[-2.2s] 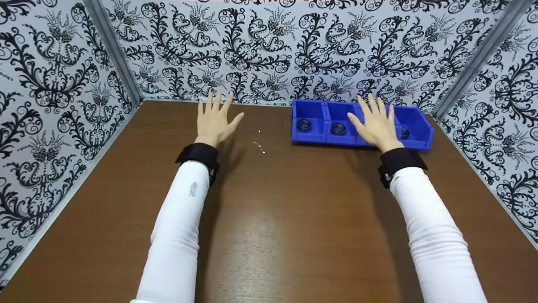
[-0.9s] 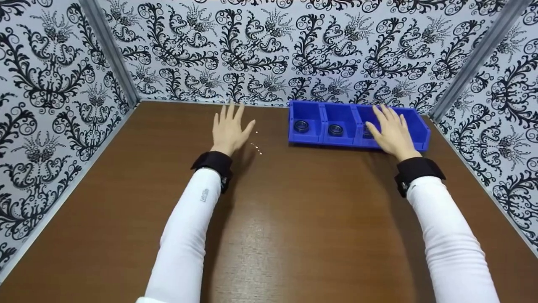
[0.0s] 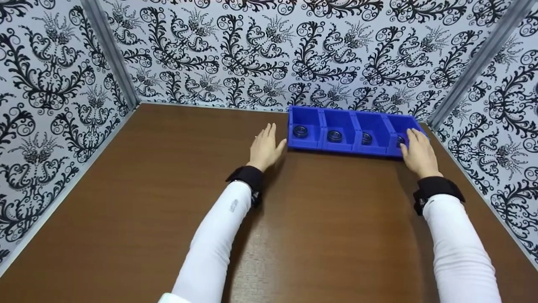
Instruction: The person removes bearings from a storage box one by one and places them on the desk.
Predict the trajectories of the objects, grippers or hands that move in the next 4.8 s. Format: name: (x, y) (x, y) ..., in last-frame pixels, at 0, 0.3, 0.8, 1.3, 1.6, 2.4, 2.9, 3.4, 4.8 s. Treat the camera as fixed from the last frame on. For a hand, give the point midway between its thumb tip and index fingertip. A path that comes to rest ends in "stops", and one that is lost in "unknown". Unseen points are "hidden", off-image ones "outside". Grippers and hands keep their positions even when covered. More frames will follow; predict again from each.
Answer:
blue four-compartment storage box: (354, 131) (354, 131) (354, 131) (354, 132) (354, 132) (353, 132) (349, 136) (341, 139) (308, 147)
black and silver ball bearing: (400, 141) (400, 141) (400, 141) (399, 141) (399, 141) (398, 143) (394, 145) (387, 149) (356, 154)
left hand: (281, 134) (285, 136) (291, 134) (293, 132) (293, 130) (290, 132) (284, 135) (274, 139) (238, 146)
right hand: (408, 139) (415, 140) (422, 141) (427, 144) (428, 144) (430, 145) (427, 148) (417, 150) (383, 158)

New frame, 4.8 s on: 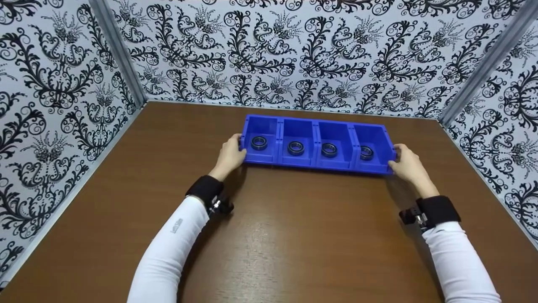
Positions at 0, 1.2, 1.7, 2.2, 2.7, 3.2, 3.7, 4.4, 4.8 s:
blue four-compartment storage box: (316, 145) (296, 149) (294, 151) (292, 154) stops
black and silver ball bearing: (366, 152) (347, 156) (345, 158) (344, 162) stops
left hand: (245, 144) (222, 149) (219, 152) (216, 155) (214, 159) stops
right hand: (393, 156) (373, 160) (372, 163) (371, 166) (372, 170) (372, 171) (373, 170) (356, 163) (348, 166)

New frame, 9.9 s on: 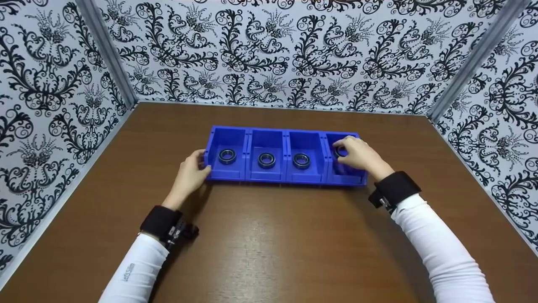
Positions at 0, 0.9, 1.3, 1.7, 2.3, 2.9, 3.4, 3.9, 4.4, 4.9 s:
black and silver ball bearing: (340, 151) (342, 148) (342, 148) (343, 148) (345, 148) (347, 149) (349, 150) (351, 153) (354, 159) (357, 165)
right hand: (338, 154) (339, 150) (338, 150) (339, 150) (340, 150) (342, 151) (344, 153) (345, 156) (348, 162) (351, 168)

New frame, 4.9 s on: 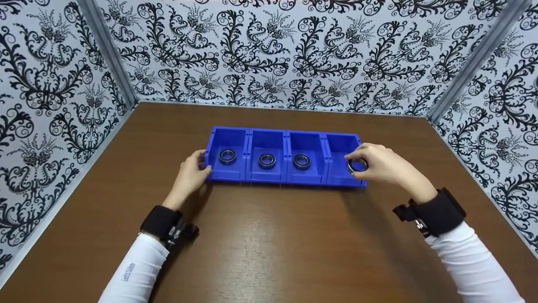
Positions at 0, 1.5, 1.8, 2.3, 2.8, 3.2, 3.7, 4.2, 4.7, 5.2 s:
black and silver ball bearing: (357, 166) (360, 189) (359, 196) (358, 204) (358, 213) (356, 218) (354, 224) stops
right hand: (351, 169) (353, 196) (352, 201) (352, 211) (352, 220) (352, 226) (350, 232) stops

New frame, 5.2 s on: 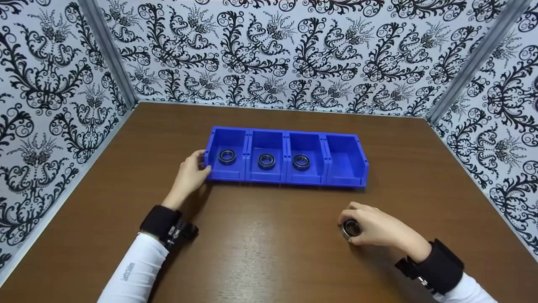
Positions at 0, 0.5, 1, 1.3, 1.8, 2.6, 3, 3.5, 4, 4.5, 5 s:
right hand: (347, 235) (344, 236) (345, 234) (346, 231) (346, 219) (343, 196) (338, 187) (334, 177) (328, 168) (323, 159) (316, 154)

